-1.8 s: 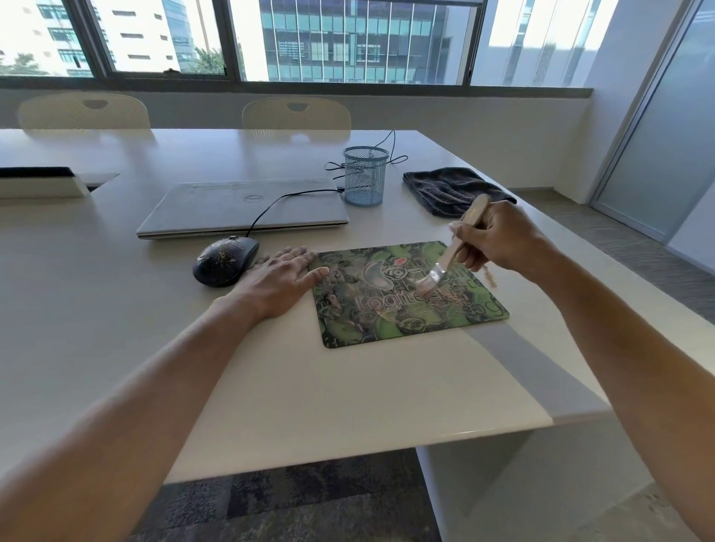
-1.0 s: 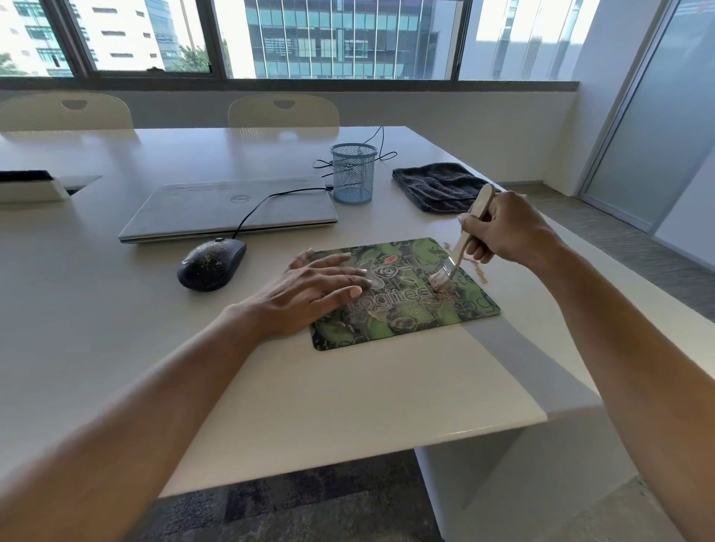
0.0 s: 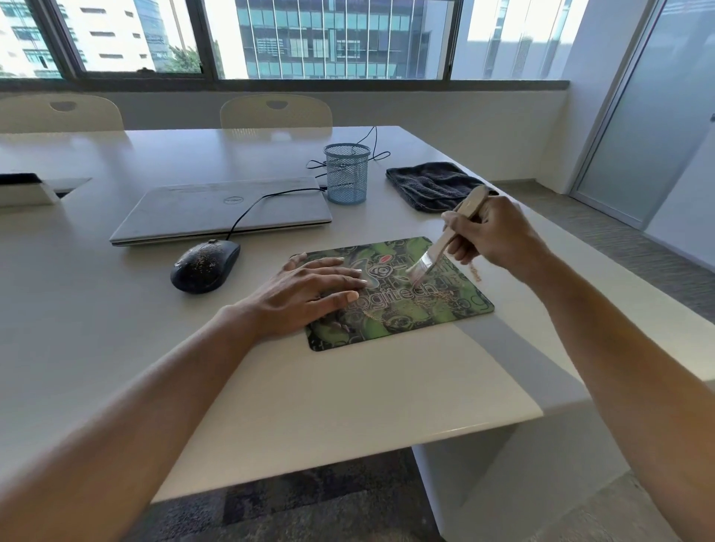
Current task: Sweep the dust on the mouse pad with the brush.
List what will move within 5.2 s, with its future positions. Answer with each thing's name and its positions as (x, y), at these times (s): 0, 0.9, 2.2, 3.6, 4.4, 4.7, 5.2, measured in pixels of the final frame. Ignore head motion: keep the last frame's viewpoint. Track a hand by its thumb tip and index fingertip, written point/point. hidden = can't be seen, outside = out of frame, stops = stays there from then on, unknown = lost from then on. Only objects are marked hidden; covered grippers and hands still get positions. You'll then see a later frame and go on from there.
wooden-handled paintbrush: (447, 236) (497, 237) (501, 237) (495, 245) (481, 249) (482, 247) (436, 258)
left hand: (355, 293)/(373, 280) (354, 292)/(373, 280) (360, 249)/(371, 246) (364, 252)/(372, 247) (375, 248)/(378, 243) (390, 262)/(403, 242) (391, 261)/(405, 245)
right hand: (444, 212)/(446, 234) (491, 211)/(497, 239) (494, 213)/(501, 237) (486, 221)/(492, 239) (477, 222)/(482, 247) (476, 222)/(481, 245) (435, 233)/(437, 256)

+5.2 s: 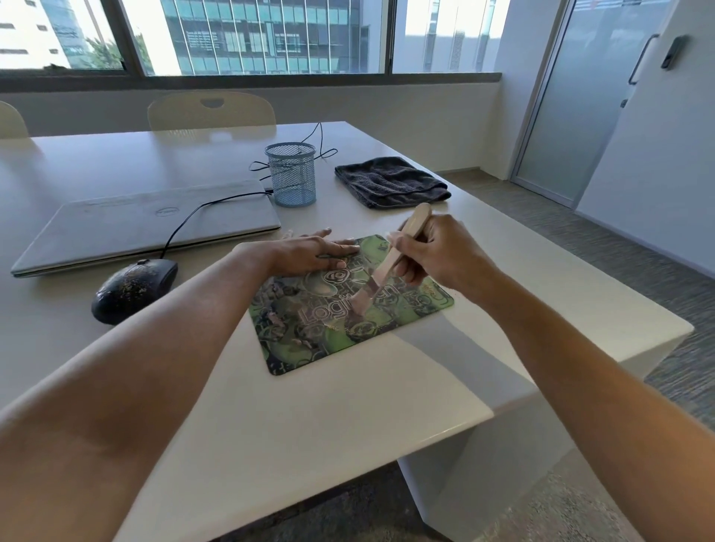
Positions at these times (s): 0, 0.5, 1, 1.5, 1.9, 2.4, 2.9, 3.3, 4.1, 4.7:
wooden-handled paintbrush: (390, 259) (437, 232) (467, 234) (463, 241) (397, 259) (420, 258) (414, 267) (435, 258) (381, 265) (460, 243)
left hand: (346, 264)/(360, 246) (345, 263)/(361, 245) (345, 263)/(360, 245) (347, 263)/(361, 246) (334, 278)/(345, 257) (332, 303)/(342, 272) (335, 303)/(343, 273) (314, 292)/(295, 239) (248, 291)/(237, 264) (250, 293)/(237, 265)
right hand: (387, 233)/(391, 258) (432, 211)/(435, 231) (459, 209)/(463, 230) (456, 214)/(463, 236) (392, 232)/(396, 256) (406, 236)/(411, 252) (404, 244)/(413, 267) (423, 233)/(431, 255) (375, 237)/(379, 262) (449, 221)/(456, 243)

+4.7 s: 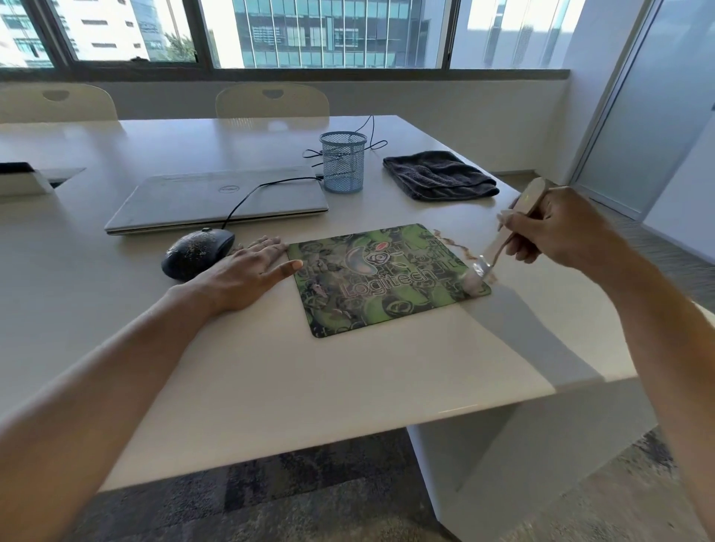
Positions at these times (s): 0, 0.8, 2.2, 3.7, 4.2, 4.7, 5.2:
wooden-handled paintbrush: (504, 235) (496, 227) (478, 223) (471, 246) (516, 221) (449, 237) (511, 215)
right hand: (494, 211)/(499, 233) (488, 203)/(491, 225) (468, 199)/(471, 218) (461, 225)/(468, 243) (503, 199)/(511, 226) (442, 217)/(445, 234) (499, 192)/(513, 219)

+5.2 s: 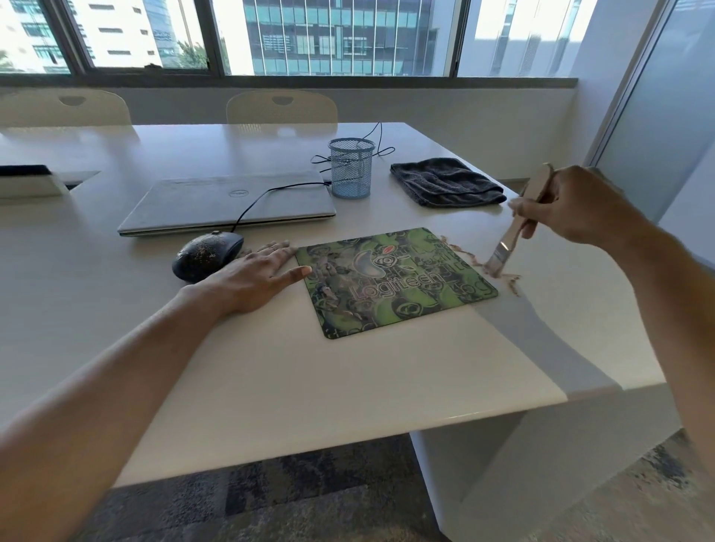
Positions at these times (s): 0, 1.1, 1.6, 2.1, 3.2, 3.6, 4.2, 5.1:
wooden-handled paintbrush: (518, 222) (502, 227) (396, 241) (492, 230) (446, 231) (499, 221) (404, 227) (378, 218)
right hand: (506, 199)/(521, 226) (495, 205)/(507, 230) (393, 217)/(395, 228) (488, 212)/(492, 231) (443, 210)/(449, 225) (492, 202)/(499, 222) (401, 205)/(404, 217) (373, 197)/(382, 204)

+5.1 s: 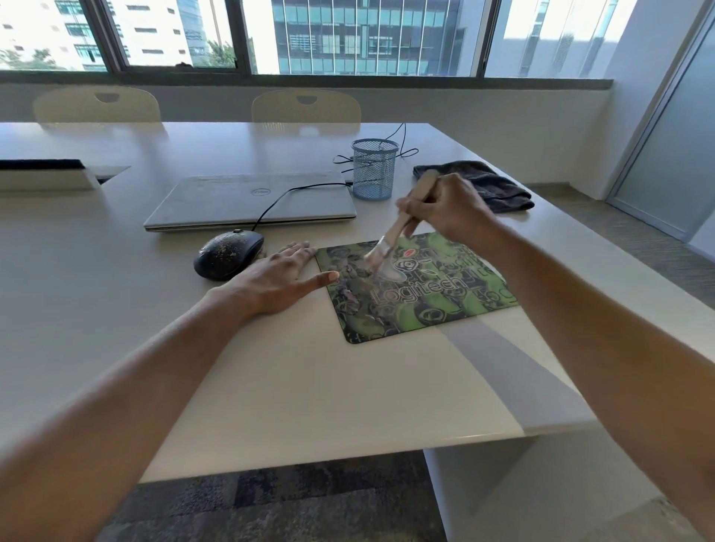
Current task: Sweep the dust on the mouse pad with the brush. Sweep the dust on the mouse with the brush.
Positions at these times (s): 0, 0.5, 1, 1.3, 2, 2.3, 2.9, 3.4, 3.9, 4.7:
wooden-handled paintbrush: (400, 222) (473, 217) (407, 209) (445, 212) (476, 205) (476, 203) (437, 232) (365, 210) (324, 206) (315, 210)
black wired computer mouse: (228, 255) (228, 255) (228, 255) (228, 255) (228, 255) (228, 255) (228, 255) (228, 255) (229, 254) (249, 280)
left hand: (333, 276)/(315, 244) (333, 276)/(316, 244) (335, 276)/(316, 245) (335, 276)/(316, 245) (334, 276)/(316, 244) (334, 277)/(316, 245) (333, 269)/(315, 245) (227, 248)/(219, 203) (220, 294)/(243, 214) (247, 324)/(258, 222)
right hand: (396, 200)/(404, 207) (470, 195)/(482, 208) (403, 187)/(411, 197) (444, 190)/(454, 202) (475, 183)/(485, 198) (479, 177)/(485, 197) (436, 199)/(437, 228) (370, 182)/(361, 201) (333, 180)/(320, 197) (311, 181)/(313, 205)

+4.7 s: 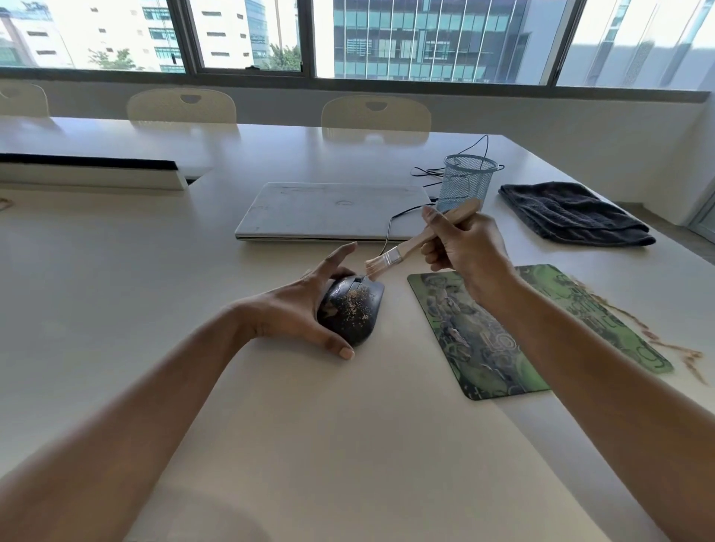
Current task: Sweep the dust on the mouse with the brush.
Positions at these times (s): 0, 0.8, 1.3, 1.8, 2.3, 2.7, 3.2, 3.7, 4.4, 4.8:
wooden-handled paintbrush: (423, 237) (424, 235) (417, 246) (415, 243) (409, 247) (417, 244) (420, 244) (424, 264) (422, 275) (418, 309)
left hand: (349, 360)/(360, 245) (347, 360)/(365, 250) (345, 361)/(362, 253) (345, 359)/(361, 251) (345, 359)/(360, 252) (344, 361)/(362, 253) (343, 362)/(364, 256) stops
right hand: (423, 206)/(423, 232) (418, 221)/(425, 229) (402, 236)/(413, 240) (398, 233)/(409, 239) (392, 236)/(404, 241) (403, 233)/(411, 238) (397, 232)/(407, 239) (400, 252)/(413, 259) (399, 269)/(409, 272) (396, 303)/(409, 304)

